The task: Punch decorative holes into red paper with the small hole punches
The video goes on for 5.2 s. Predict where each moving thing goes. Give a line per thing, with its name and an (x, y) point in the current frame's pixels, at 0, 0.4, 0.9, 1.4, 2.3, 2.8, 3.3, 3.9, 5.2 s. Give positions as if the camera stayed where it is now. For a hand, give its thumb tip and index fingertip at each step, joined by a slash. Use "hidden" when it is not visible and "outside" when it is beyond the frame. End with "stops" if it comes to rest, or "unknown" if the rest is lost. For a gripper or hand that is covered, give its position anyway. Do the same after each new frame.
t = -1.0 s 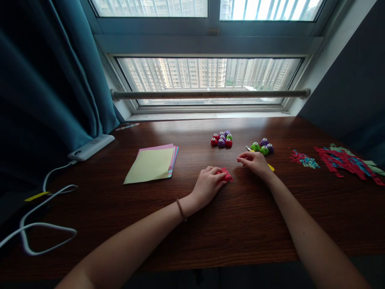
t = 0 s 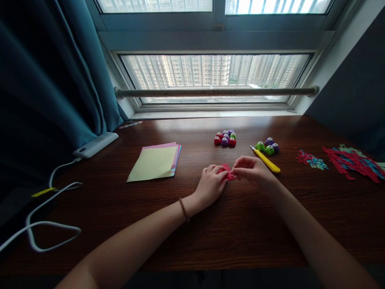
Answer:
small red hole punch: (232, 142) (232, 142) (232, 142) (232, 142) (232, 142) (232, 142) (232, 142) (232, 142) (240, 162)
tiny red paper cutouts: hidden (225, 182) (223, 192) (233, 191) hidden hidden hidden hidden hidden
left hand: (228, 179)/(230, 175) (230, 182)/(232, 173) (229, 178)/(230, 173) (229, 181)/(231, 175) (228, 179)/(231, 175) (227, 179)/(232, 174) (229, 180)/(231, 178) (229, 183)/(226, 180) (224, 172)/(217, 163)
right hand: (235, 172)/(235, 168) (237, 176)/(228, 172) (242, 182)/(227, 179) (237, 194)/(231, 185) (265, 146)/(265, 147) (311, 158)/(328, 160) (312, 153)/(308, 155) (283, 145)/(282, 152) (240, 168)/(239, 159)

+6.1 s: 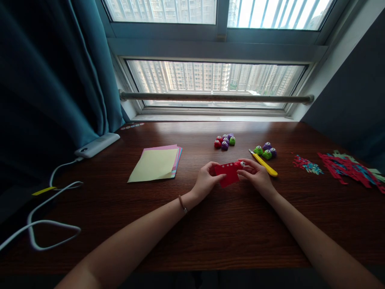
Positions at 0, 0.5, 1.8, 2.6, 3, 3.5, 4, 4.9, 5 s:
red paper square: (227, 174) (226, 172) (223, 172) (224, 174) (224, 174) (225, 175) (226, 179) (230, 185) (227, 182)
small red hole punch: (241, 165) (239, 167) (237, 168) (238, 166) (237, 167) (235, 169) (234, 173) (233, 178) (233, 178)
left hand: (227, 176)/(221, 168) (225, 172)/(221, 168) (222, 169)/(218, 166) (224, 171)/(220, 168) (223, 170)/(219, 168) (224, 172)/(220, 171) (226, 175)/(222, 172) (230, 185)/(224, 184) (232, 190)/(226, 190)
right hand: (239, 172)/(239, 160) (238, 173)/(238, 164) (238, 173)/(236, 165) (239, 172)/(236, 164) (238, 173)/(236, 164) (237, 175)/(235, 167) (236, 178)/(234, 170) (237, 183)/(233, 176) (237, 183)/(233, 175)

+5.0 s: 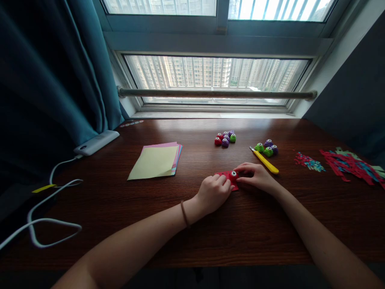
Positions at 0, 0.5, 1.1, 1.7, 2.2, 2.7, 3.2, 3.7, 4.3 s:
left hand: (233, 187)/(226, 188) (235, 194)/(231, 191) (236, 192)/(235, 192) (203, 153)/(197, 164) (205, 155)/(199, 164) stops
right hand: (238, 180)/(234, 172) (240, 178)/(237, 173) (242, 172)/(240, 167) (250, 158)/(253, 167) (247, 160)/(253, 169) stops

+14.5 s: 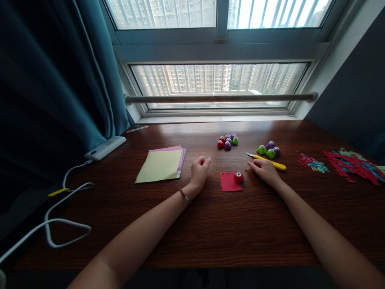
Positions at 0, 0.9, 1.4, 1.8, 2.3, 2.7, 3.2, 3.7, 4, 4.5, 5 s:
left hand: (210, 159)/(204, 167) (210, 158)/(204, 167) (210, 158)/(204, 167) (210, 158)/(204, 167) (220, 165)/(219, 167) (239, 191)/(243, 174) (238, 188)/(242, 174) (237, 188)/(239, 178) (236, 186)/(239, 177) stops
right hand: (248, 163)/(255, 171) (249, 163)/(254, 171) (249, 163)/(254, 171) (249, 163)/(254, 171) (248, 163)/(254, 171) (249, 163)/(254, 171) (247, 155)/(248, 158) (237, 156)/(239, 155) stops

